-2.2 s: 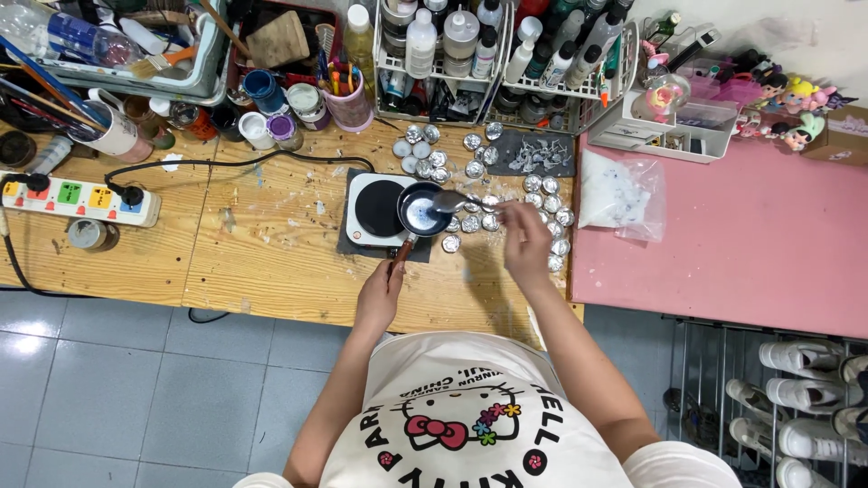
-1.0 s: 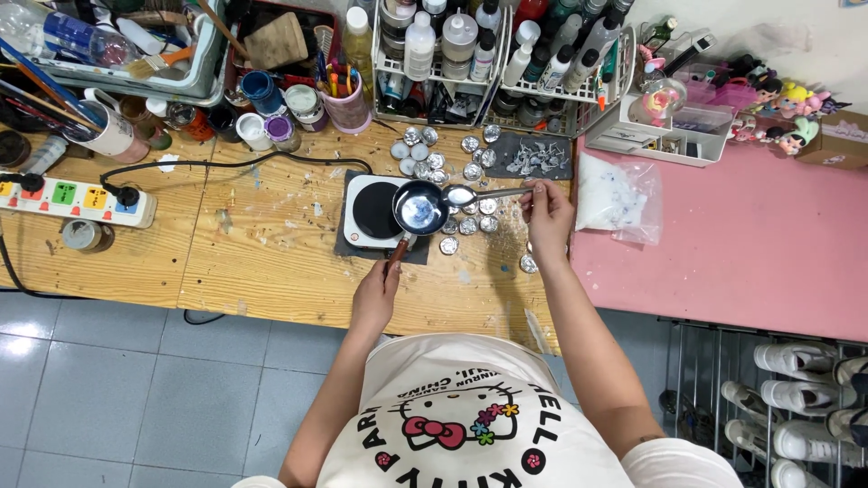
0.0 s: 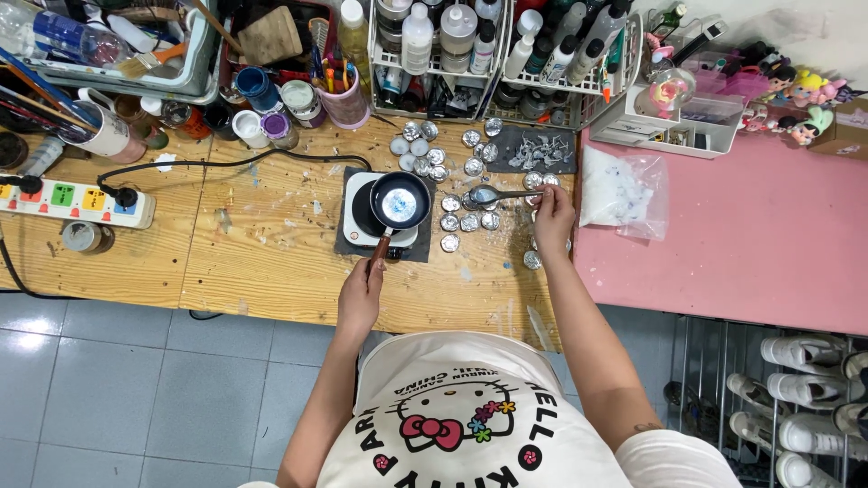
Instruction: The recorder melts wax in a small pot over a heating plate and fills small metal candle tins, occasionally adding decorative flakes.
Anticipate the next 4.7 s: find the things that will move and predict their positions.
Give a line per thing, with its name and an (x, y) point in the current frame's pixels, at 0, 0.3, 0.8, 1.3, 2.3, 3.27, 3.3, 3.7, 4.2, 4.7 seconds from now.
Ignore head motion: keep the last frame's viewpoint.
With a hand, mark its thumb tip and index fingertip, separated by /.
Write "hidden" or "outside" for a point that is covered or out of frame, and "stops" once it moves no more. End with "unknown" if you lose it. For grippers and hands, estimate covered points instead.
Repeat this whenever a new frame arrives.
small black pot with wooden handle: (400, 201) (398, 202) (400, 203) (418, 204) (436, 209) (422, 209) (422, 209) (426, 209) (433, 212) (433, 213)
metal spoon: (503, 195) (524, 193) (519, 196) (485, 193) (494, 204) (531, 215) (531, 215) (530, 208) (464, 220) (466, 219)
left hand: (379, 261)/(381, 269) (378, 262)/(381, 271) (381, 264)/(383, 268) (396, 264)/(396, 272) (411, 268)/(409, 267) (400, 270)/(399, 277) (399, 270)/(398, 277) (401, 270)/(400, 275) (407, 273)/(407, 273) (408, 273)/(405, 274)
right hand: (547, 188)/(539, 189) (567, 189)/(556, 189) (542, 207)/(535, 197) (550, 201)/(539, 197) (548, 197)/(536, 197) (565, 218)/(558, 216) (564, 219)/(557, 216) (586, 210)/(574, 209) (493, 228)/(485, 223) (518, 209)/(504, 210)

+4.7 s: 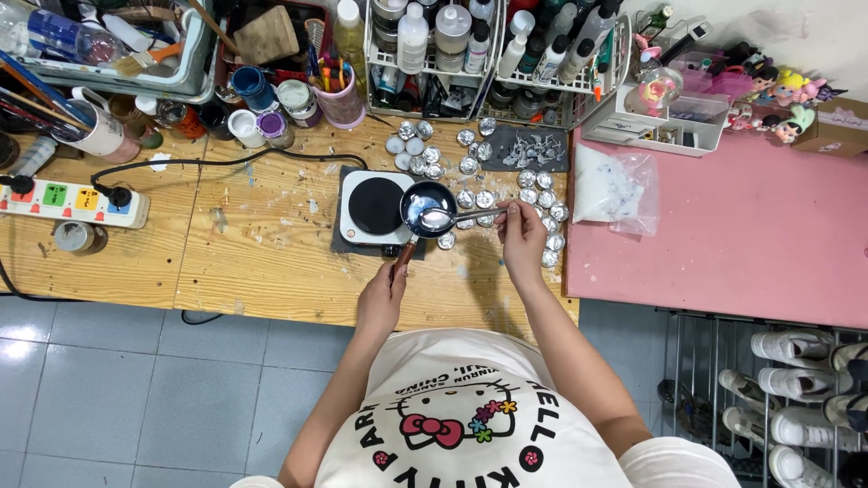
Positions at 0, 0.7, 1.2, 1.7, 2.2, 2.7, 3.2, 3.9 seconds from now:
small black pot with wooden handle: (429, 210) (396, 203) (389, 205) (389, 204) (397, 203) (409, 206) (410, 204) (393, 200)
metal spoon: (461, 216) (483, 230) (479, 234) (486, 204) (469, 195) (441, 202) (441, 204) (476, 189)
left hand: (404, 270)/(401, 271) (377, 268)/(376, 270) (372, 269)/(372, 274) (372, 269)/(372, 273) (378, 266)/(377, 270) (388, 267)/(385, 272) (391, 266)/(387, 269) (376, 264)/(374, 267)
right hand: (512, 205)/(499, 207) (528, 219)/(518, 220) (506, 232)/(500, 229) (530, 202)/(520, 200) (488, 217)/(478, 206) (467, 208)/(456, 207) (483, 191)/(473, 191) (527, 174)/(515, 178)

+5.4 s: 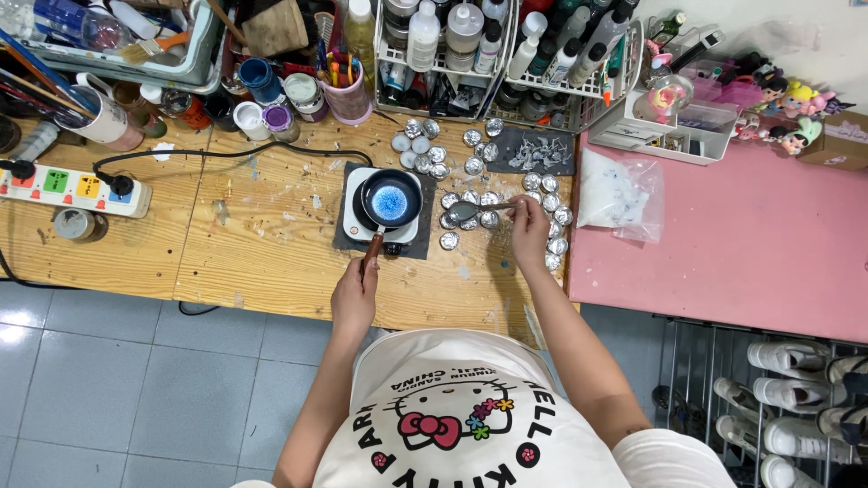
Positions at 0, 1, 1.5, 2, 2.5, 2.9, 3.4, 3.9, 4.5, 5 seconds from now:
metal spoon: (483, 209) (477, 192) (403, 223) stops
small metal candle tin: (532, 259) (532, 259) (532, 259) (521, 256) (513, 254) (473, 244) stops
small metal candle tin: (541, 241) (541, 241) (541, 241) (541, 241) (541, 241) (541, 241) (538, 245) (494, 247) stops
right hand: (516, 203)/(509, 201) (520, 211)/(511, 204) (437, 259)/(413, 244) (487, 249)/(501, 237) (509, 267)/(511, 263) (478, 257)/(478, 252) (529, 256)/(532, 255) (492, 260)/(502, 252) (570, 170)/(574, 166) (570, 171)/(573, 168)

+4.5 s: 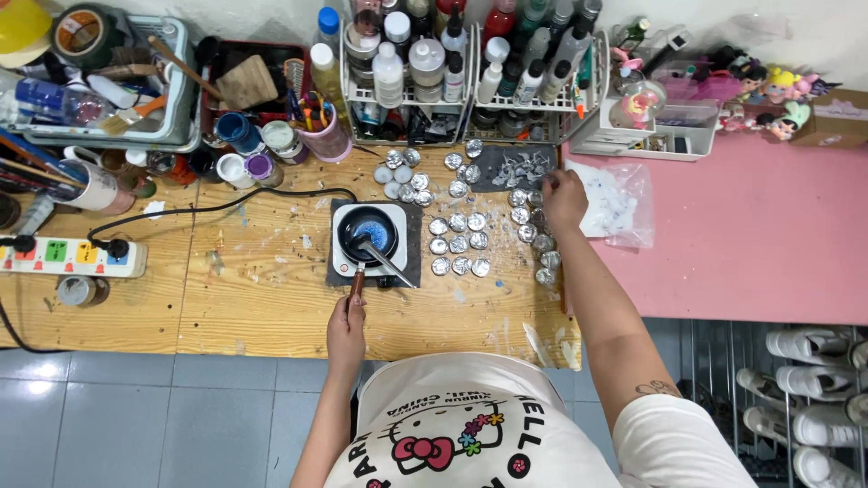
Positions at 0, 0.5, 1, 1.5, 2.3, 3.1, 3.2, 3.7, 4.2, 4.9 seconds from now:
small black pot with wooden handle: (368, 235) (368, 234) (368, 235) (368, 236) (365, 237) (375, 233) (382, 232) (412, 231) (407, 230) (380, 225)
metal spoon: (385, 262) (385, 262) (385, 262) (385, 262) (385, 262) (403, 233) (408, 235) (447, 236) (475, 226) (482, 237)
left hand: (355, 300)/(364, 306) (358, 296)/(367, 302) (362, 293)/(363, 299) (362, 294)/(353, 296) (359, 293)/(363, 309) (370, 295)/(369, 294) (376, 295)/(373, 297) (401, 293)/(398, 293) (397, 291)/(395, 294) (373, 291)/(374, 291)
right hand: (545, 180)/(549, 175) (546, 180)/(549, 177) (546, 181)/(550, 175) (545, 179)/(552, 174) (416, 309)/(405, 268) (431, 244)/(426, 236) (436, 245)/(429, 236) (491, 226)/(480, 226) (528, 216)/(516, 218) (511, 238)/(508, 235)

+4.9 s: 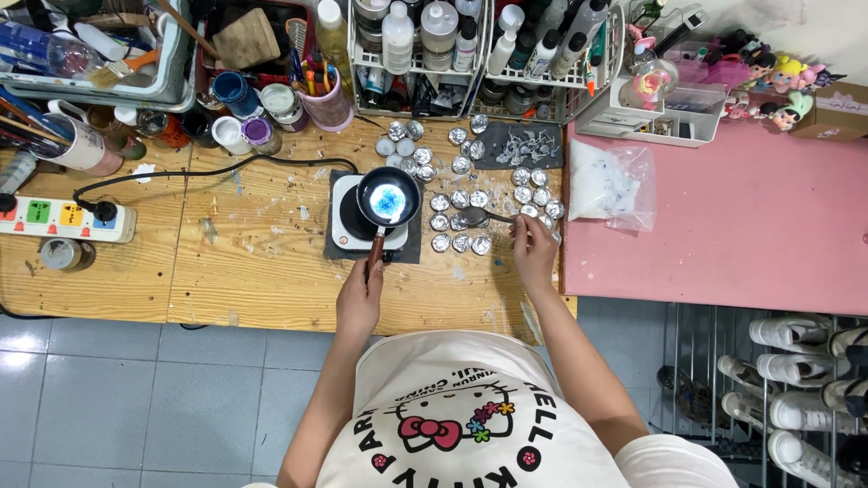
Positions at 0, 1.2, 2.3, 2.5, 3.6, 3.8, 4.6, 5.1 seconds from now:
small black pot with wooden handle: (388, 198) (431, 208) (440, 210) (424, 209) (353, 215) (356, 217) (422, 215) (446, 223)
metal spoon: (490, 217) (485, 203) (502, 200) (520, 195) (519, 206) (515, 211) (479, 208) (474, 226)
left hand: (379, 265)/(378, 265) (414, 270)/(410, 272) (423, 270)/(418, 269) (408, 272)/(405, 274) (348, 281)/(353, 282) (350, 280)/(355, 283) (402, 278)/(400, 276) (422, 284)/(416, 285)
right hand: (520, 219)/(516, 216) (546, 212)/(536, 209) (556, 192)/(543, 193) (571, 188)/(558, 190) (560, 201)/(553, 201) (545, 212)/(543, 208) (535, 218)/(527, 212) (516, 220)/(509, 217)

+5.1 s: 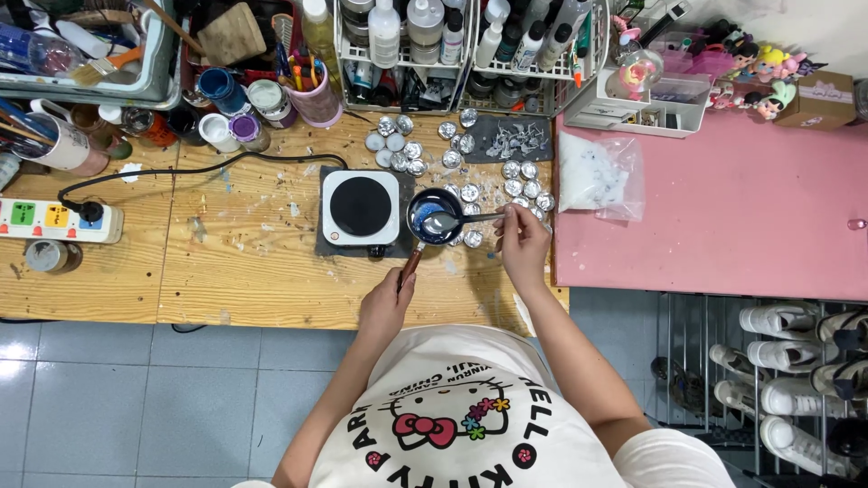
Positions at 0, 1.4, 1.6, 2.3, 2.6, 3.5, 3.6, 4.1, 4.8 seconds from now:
small black pot with wooden handle: (435, 217) (433, 238) (438, 237) (448, 238) (440, 238) (434, 235) (433, 233) (365, 210) (353, 211)
metal spoon: (464, 220) (504, 232) (502, 226) (476, 240) (505, 230) (480, 218) (468, 227) (379, 228) (372, 234)
left hand: (413, 279)/(407, 280) (413, 292)/(406, 297) (417, 290)/(411, 293) (425, 291)/(417, 294) (420, 291)/(412, 295) (414, 289)/(410, 296) (412, 289)/(409, 292) (357, 274)/(360, 277) (343, 273)/(348, 277)
right hand: (505, 213)/(498, 210) (532, 243)/(528, 239) (552, 231)/(544, 228) (522, 230)/(512, 230) (552, 223)/(542, 225) (531, 237)/(525, 231) (504, 246)/(497, 238) (409, 267)/(395, 252) (523, 188)/(527, 179)

